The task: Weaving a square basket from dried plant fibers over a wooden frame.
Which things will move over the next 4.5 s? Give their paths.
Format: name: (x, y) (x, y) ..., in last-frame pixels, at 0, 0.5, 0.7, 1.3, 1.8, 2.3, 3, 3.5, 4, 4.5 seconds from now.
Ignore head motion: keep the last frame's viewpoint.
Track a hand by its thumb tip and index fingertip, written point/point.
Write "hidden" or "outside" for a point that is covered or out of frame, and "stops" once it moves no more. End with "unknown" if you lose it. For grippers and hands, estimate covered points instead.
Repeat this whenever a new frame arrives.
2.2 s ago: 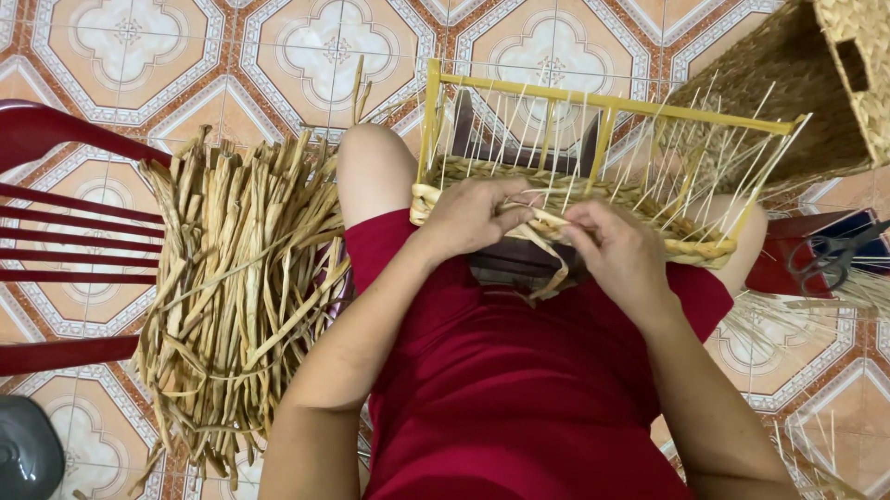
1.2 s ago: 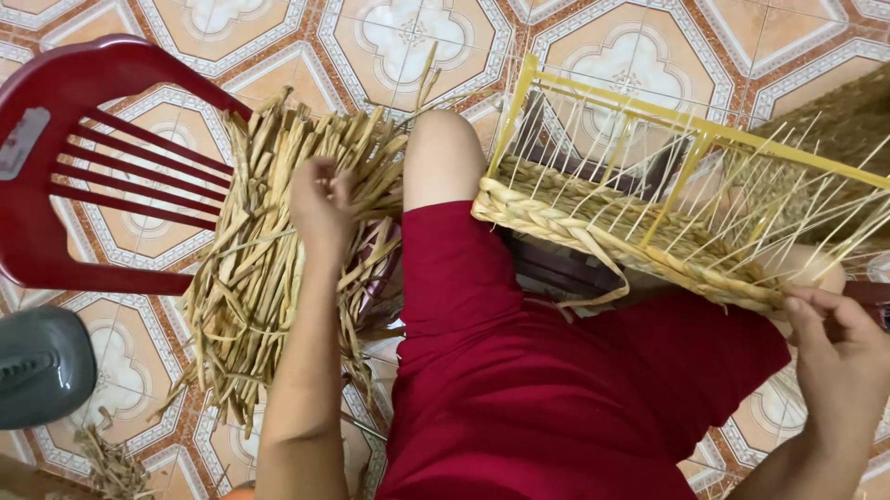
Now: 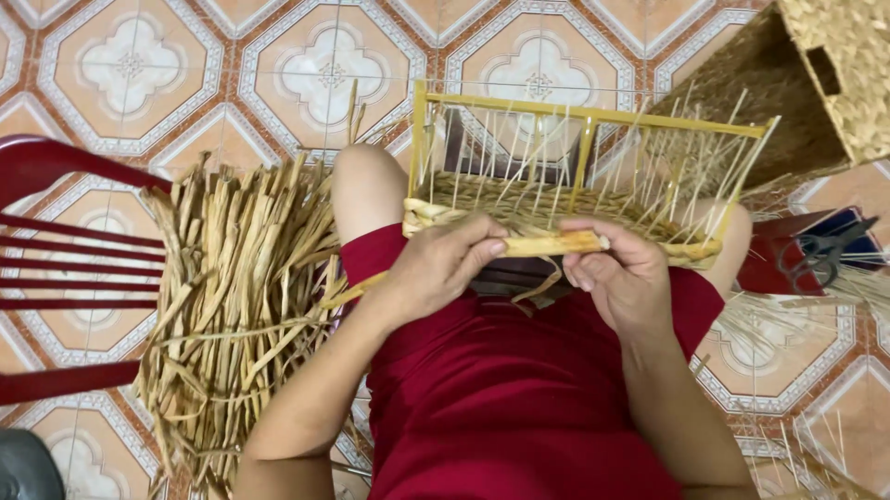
long dried fiber strand: (494, 246) (662, 282) (656, 277) (637, 261) (625, 259) (635, 252) (622, 205) (624, 209) (627, 228) (626, 228)
left hand: (501, 246)/(499, 239) (505, 237)/(509, 222) (490, 227)/(493, 213) (512, 219)/(506, 213) (503, 239)/(499, 233) (509, 205)/(502, 192) (523, 214)/(515, 208) (530, 205)/(526, 206) (542, 204)/(542, 205) (534, 202)/(533, 204)
right hand: (584, 264)/(575, 222) (878, 292)/(862, 282) unknown

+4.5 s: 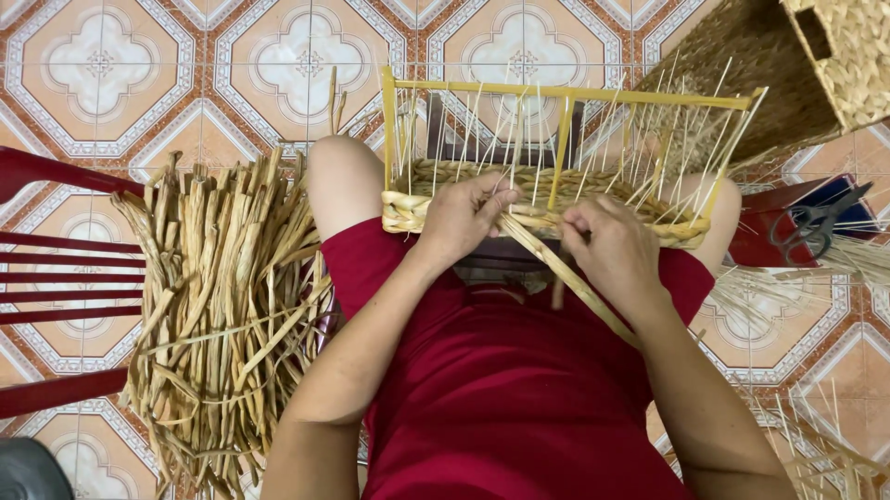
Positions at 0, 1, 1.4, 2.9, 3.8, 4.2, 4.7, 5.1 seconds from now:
long dried fiber strand: (612, 219) (617, 224) (549, 245) (609, 233) (604, 225) (612, 225) (623, 229) (626, 226)
left hand: (516, 197)/(516, 199) (526, 205)/(512, 202) (521, 205)/(518, 197) (551, 212)/(551, 210) (538, 198)/(533, 194) (534, 207)/(541, 203) (519, 198)/(523, 174) (542, 230)/(572, 211)
right hand: (567, 227)/(573, 224) (558, 223)/(551, 211) (570, 199)/(568, 192) (586, 241)/(587, 228) (569, 200)/(570, 173) (578, 195)/(577, 180) (664, 234)/(675, 219) (611, 298)/(609, 273)

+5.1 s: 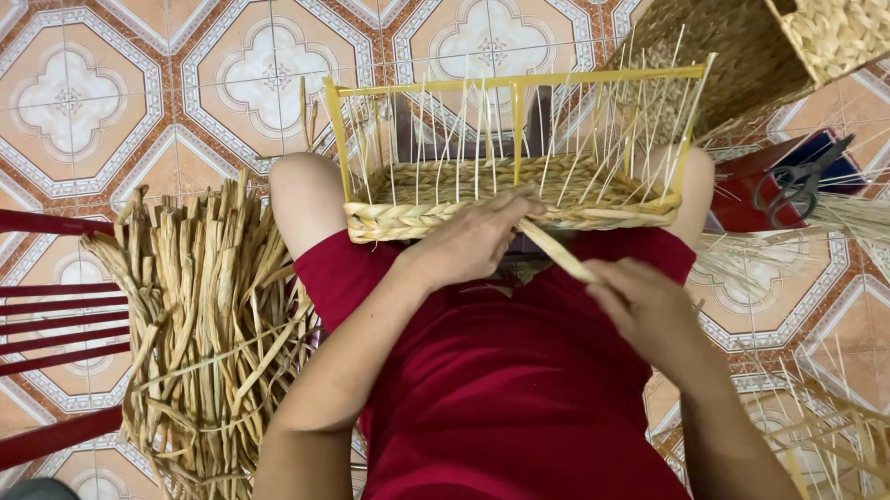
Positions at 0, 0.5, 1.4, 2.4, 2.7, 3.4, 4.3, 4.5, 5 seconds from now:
partly woven basket with yellow frame: (517, 156) (520, 158) (513, 153) (516, 154) (509, 157) (513, 157) (503, 162) (508, 161) (492, 158)
long dried fiber strand: (598, 215) (600, 217) (563, 240) (590, 176) (567, 182) (609, 203) hidden hidden hidden
left hand: (515, 228)/(542, 206) (524, 209)/(521, 208) (538, 197)/(546, 192) (555, 203)/(544, 199) (544, 200)/(539, 190) (559, 205)/(570, 195) (320, 218)/(319, 196) (340, 211)/(337, 189) (331, 215)/(330, 193)
right hand: (592, 289)/(588, 263) (561, 206)/(559, 199) (620, 230)/(629, 212) (612, 217)/(611, 207) (579, 202)/(566, 189) (579, 207)/(590, 201) (679, 198)/(676, 185) (662, 195)/(660, 173) (642, 181)/(647, 153)

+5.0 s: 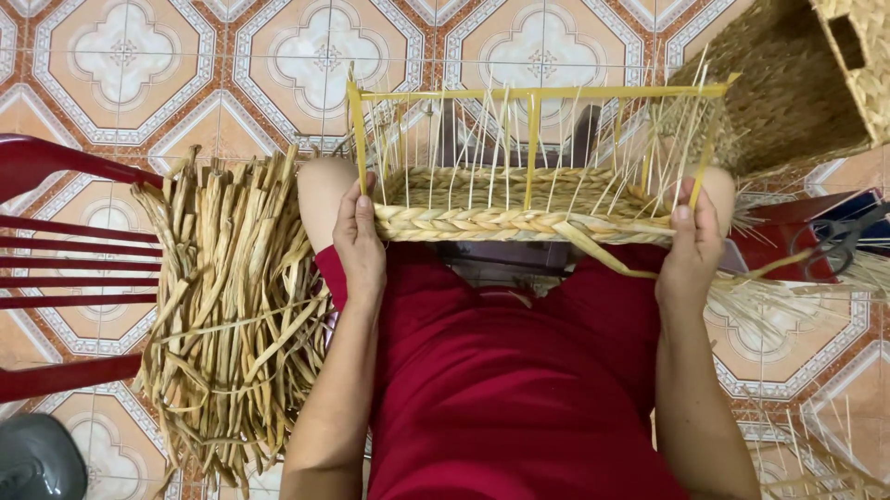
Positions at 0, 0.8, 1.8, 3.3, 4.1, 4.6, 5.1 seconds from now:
partly woven basket with yellow frame: (533, 164) (499, 150) (501, 129) (494, 125) (476, 126) (477, 110) (495, 111)
long tapered dried fiber strand: hidden hidden hidden hidden (177, 248) (434, 227) (537, 199)
small dark wooden stool: (515, 189) (515, 189) (496, 160) (464, 133) stops
left hand: (363, 198)/(365, 176) (340, 191)/(341, 171) (342, 180)/(346, 164) (337, 189)/(330, 170) (188, 225)/(189, 221) (507, 219)/(505, 202) (476, 184)/(481, 172)
right hand: (681, 209)/(690, 182) (583, 266)/(581, 250) (485, 225)/(480, 208) (643, 150)/(641, 123) (649, 149)/(659, 120) (526, 231)/(518, 201) (858, 152)/(847, 147)

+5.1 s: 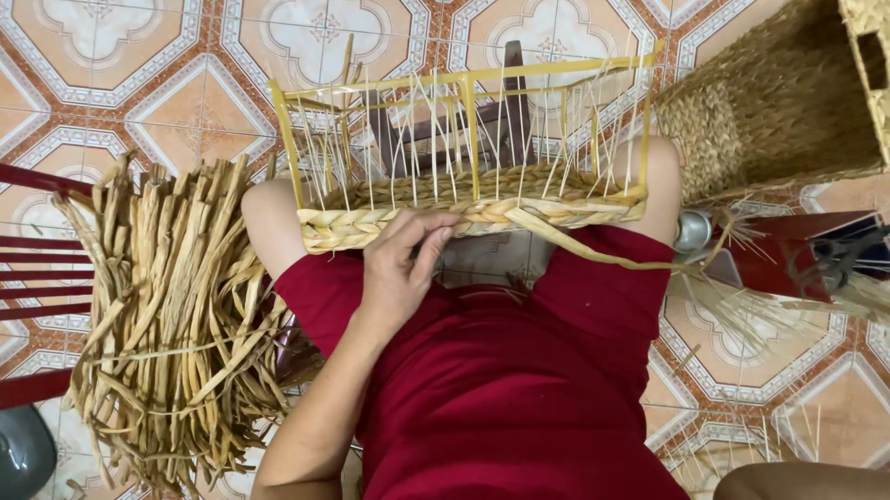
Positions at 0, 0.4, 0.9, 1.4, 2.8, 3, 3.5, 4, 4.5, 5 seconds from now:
long tapered dried fiber strand: (515, 256) (617, 236) (624, 236) (626, 233) (585, 309) (587, 315) (593, 325) (718, 208) (711, 146) (666, 227)
left hand: (450, 231)/(455, 217) (519, 201)/(516, 188) (508, 223)/(503, 215) (510, 196)/(505, 188) (533, 202)/(534, 204) (550, 200)/(556, 191) (549, 205)/(550, 172) (564, 210)/(546, 205) (544, 200)/(535, 195) (561, 203)/(558, 202)
right hand: (881, 280)/(867, 268) (585, 232)/(582, 212) (535, 213)/(535, 189) (545, 214)/(559, 208) (601, 221)/(597, 190) (606, 224)/(612, 209) (548, 270)/(574, 220) (587, 212)/(590, 192) (584, 189)/(581, 177) (605, 229)/(607, 204)

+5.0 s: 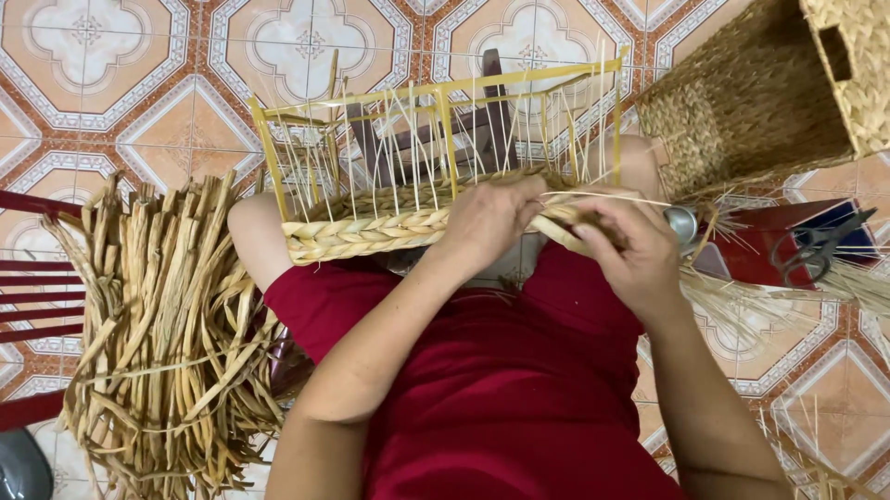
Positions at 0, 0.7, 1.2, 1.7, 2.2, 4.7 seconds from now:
partly woven basket with yellow frame: (448, 164) (443, 159) (448, 155) (449, 163) (447, 166) (491, 185)
long tapered dried fiber strand: (640, 222) (647, 237) (633, 221) (624, 228) (595, 317) hidden
left hand: (540, 205)/(537, 204) (542, 186)/(534, 201) (545, 208)/(543, 183) (560, 201)/(543, 202) (546, 186)/(544, 192) (344, 373)/(346, 364)
right hand: (582, 227)/(582, 203) (555, 228)/(559, 196) (570, 237)/(584, 218) (575, 216)/(578, 204) (612, 191)/(597, 192) (625, 127)/(622, 113)

